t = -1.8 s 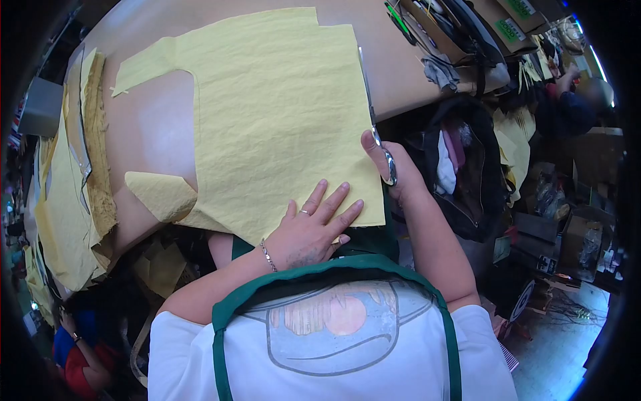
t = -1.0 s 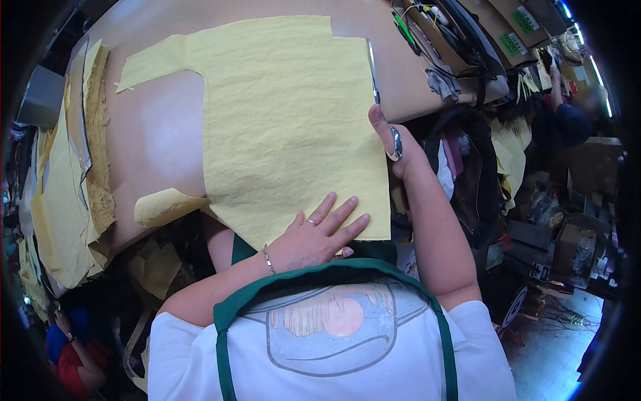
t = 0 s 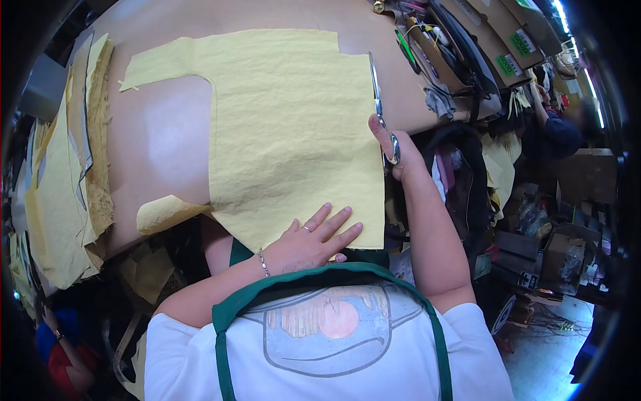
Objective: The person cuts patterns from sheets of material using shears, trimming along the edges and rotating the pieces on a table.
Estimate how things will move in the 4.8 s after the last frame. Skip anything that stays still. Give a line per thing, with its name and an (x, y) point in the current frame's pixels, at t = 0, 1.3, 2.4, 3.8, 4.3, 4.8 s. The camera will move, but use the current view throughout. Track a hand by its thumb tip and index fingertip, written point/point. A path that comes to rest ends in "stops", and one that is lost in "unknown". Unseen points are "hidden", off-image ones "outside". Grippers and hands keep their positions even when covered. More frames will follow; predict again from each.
yellow bag-shaped pattern sheet: hidden (262, 45) (233, 110) (239, 124) (242, 133) (242, 135)
large metal shears: (381, 115) (362, 72) (373, 190) (369, 189) (366, 173) (369, 185)
right hand: (369, 115)/(370, 135) (357, 105)/(374, 106) (370, 227)/(377, 224) (367, 219)/(379, 235) (369, 203)/(372, 220) (369, 214)/(377, 229)

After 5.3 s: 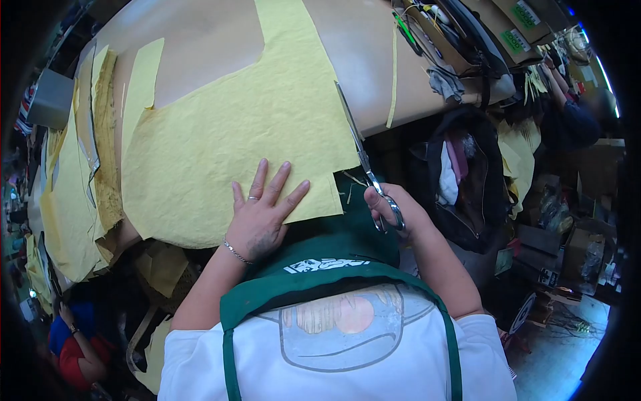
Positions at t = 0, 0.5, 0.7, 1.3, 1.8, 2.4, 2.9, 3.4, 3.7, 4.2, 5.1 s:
yellow bag-shaped pattern sheet: (236, 138) (239, 141) (240, 142) (239, 146) (238, 145) (237, 154) (237, 160) (239, 165) (240, 168) (240, 173) (239, 183)
large metal shears: (366, 163) (372, 174) (372, 174) (370, 163) (370, 161) (369, 158) (368, 152) (373, 153) (373, 152) (370, 139) (367, 122)
left hand: (274, 221)/(305, 185) (274, 224)/(306, 188) (275, 225)/(306, 189) (274, 229)/(307, 193) (277, 231)/(307, 196) (275, 242)/(308, 207) (280, 248)/(312, 213) unknown
right hand: (363, 193)/(374, 211) (364, 200)/(377, 218) (365, 203)/(379, 218) (366, 188)/(377, 209) (364, 187)/(377, 208) (364, 184)/(373, 206) (367, 172)/(371, 200) (364, 167)/(370, 195) (367, 170)/(370, 196) (362, 152)/(365, 182) (365, 131)/(367, 164)

